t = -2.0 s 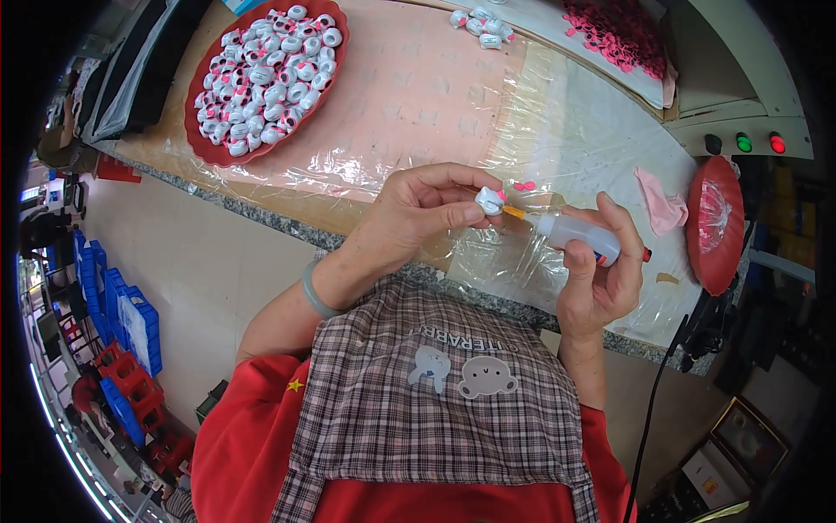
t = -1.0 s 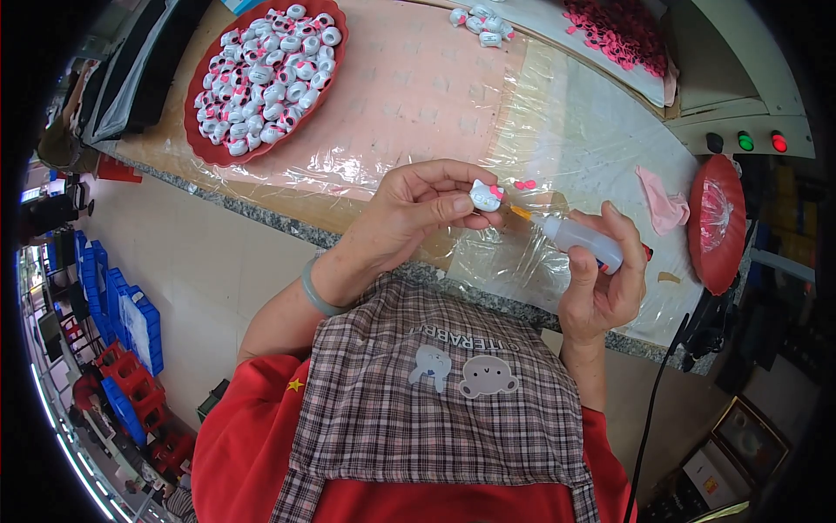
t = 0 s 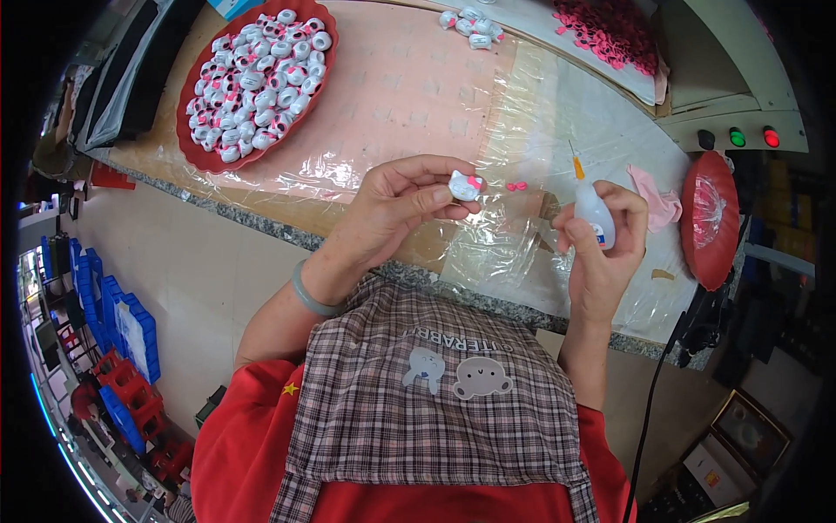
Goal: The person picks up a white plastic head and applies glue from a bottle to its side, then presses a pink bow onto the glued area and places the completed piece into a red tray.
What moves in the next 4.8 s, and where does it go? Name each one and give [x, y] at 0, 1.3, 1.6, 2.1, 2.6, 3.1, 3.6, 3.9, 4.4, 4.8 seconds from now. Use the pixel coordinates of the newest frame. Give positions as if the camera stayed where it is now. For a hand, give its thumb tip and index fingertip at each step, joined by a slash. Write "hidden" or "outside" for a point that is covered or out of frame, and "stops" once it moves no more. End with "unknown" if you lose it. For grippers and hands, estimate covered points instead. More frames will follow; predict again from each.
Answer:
glue bottle with orange nozzle: [592, 212] [561, 209] [543, 216] [536, 221] [526, 232] [524, 221] [524, 226] [531, 248] [532, 230] [549, 200]
white plastic cat head: [465, 186] [477, 200] [483, 209] [483, 212] [478, 216] [472, 204] [475, 213] [484, 228] [481, 222] hidden
small pink and black bow piece: [516, 186] [516, 211] [490, 222] [487, 221] [486, 225] [474, 216] [479, 224] hidden hidden hidden
left hand: [450, 188]/[470, 167] [466, 209]/[481, 183] [475, 219]/[487, 195] [474, 224]/[486, 199] [474, 224]/[482, 202] [463, 209]/[476, 189] [465, 221]/[479, 197] [478, 241]/[488, 214] [474, 232]/[487, 212] [261, 83]/[262, 57]
right hand: [581, 219]/[606, 197] [527, 212]/[527, 206] [506, 221]/[511, 214] [498, 218]/[505, 214] [490, 223]/[500, 212] [483, 214]/[490, 204] [483, 226]/[491, 206] [484, 236]/[494, 220] [497, 219]/[500, 213] [518, 188]/[517, 187]

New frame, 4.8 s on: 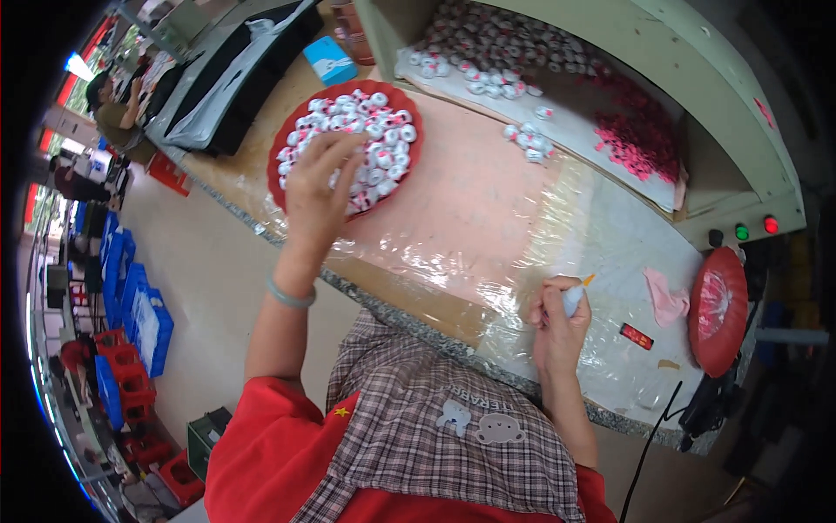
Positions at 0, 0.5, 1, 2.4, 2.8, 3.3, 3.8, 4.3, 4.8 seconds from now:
glue bottle with orange nozzle: [572, 298] [561, 307] [576, 298] [676, 297] [695, 309] [617, 310] [605, 311] [602, 319] [589, 329]
white plastic cat head: [511, 132] [513, 137] [500, 158] [520, 295] [526, 297] [525, 296] stops
left hand: [364, 163]/[368, 143] [509, 147]/[517, 128] [502, 167]/[512, 150] [510, 296]/[532, 281] [514, 297]/[536, 281] [515, 305]/[532, 283] [512, 300]/[530, 276] [512, 300]/[527, 283] [514, 310]/[523, 283]
right hand: [549, 287]/[549, 286] [528, 299]/[540, 293] [551, 296]/[554, 274] [662, 296]/[672, 291] [682, 296]/[692, 288] [610, 308]/[618, 293] [599, 313]/[613, 290] [610, 321]/[623, 290] [590, 337]/[614, 300]

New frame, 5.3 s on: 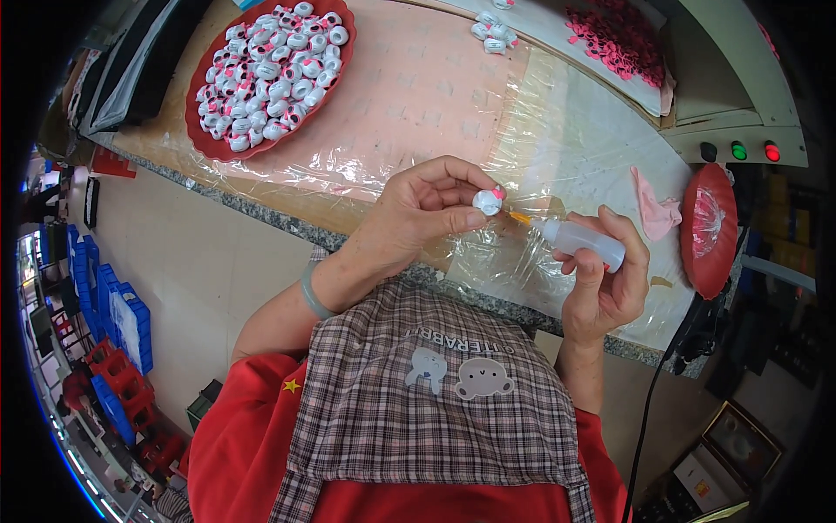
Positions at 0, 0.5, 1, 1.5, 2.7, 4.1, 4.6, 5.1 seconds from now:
glue bottle with orange nozzle: [581, 242] [576, 241] [572, 240] [579, 247] [587, 232] [593, 38] [615, 132] [581, 220]
small pink and black bow piece: hidden hidden hidden hidden hidden [573, 24] [573, 112] [526, 214]
left hand: [483, 217]/[492, 185] [484, 216]/[491, 186] [487, 217]/[496, 189] [479, 210]/[496, 188] [480, 199]/[500, 180] [474, 197]/[494, 180] [472, 190]/[491, 172] [486, 211]/[503, 185]
right hand: [580, 250]/[608, 207] [575, 252]/[602, 208] [573, 250]/[597, 207] [577, 257]/[605, 212] [598, 240]/[611, 203] [575, 44]/[576, 40] [578, 120]/[565, 106] [536, 214]/[532, 204]

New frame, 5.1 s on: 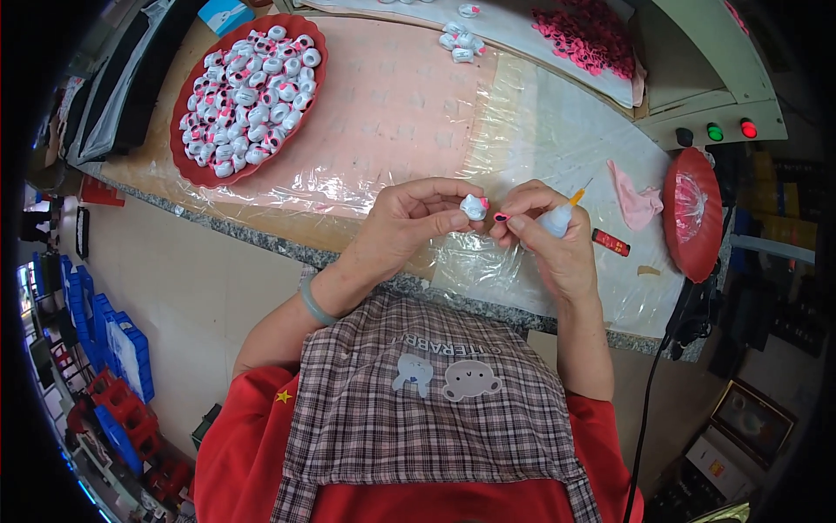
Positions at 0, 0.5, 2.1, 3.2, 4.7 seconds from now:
glue bottle with orange nozzle: [556, 218] [541, 221] [522, 226] [519, 229] [543, 220]
white plastic cat head: [474, 207] [477, 217] [460, 204] [465, 226] hidden
small pink and black bow piece: [502, 217] [483, 226] [463, 214] [469, 233] hidden
white plastic cat head: [448, 41] [448, 41] [448, 41] [448, 41] [484, 139]
left hand: [463, 218]/[478, 191] [468, 225]/[481, 200] [451, 210]/[465, 185] [449, 229]/[464, 205] [470, 134]/[491, 117]
right hand: [511, 217]/[507, 208] [497, 225]/[509, 215] [477, 221]/[484, 196] [479, 226]/[482, 217] [537, 224]/[543, 196]

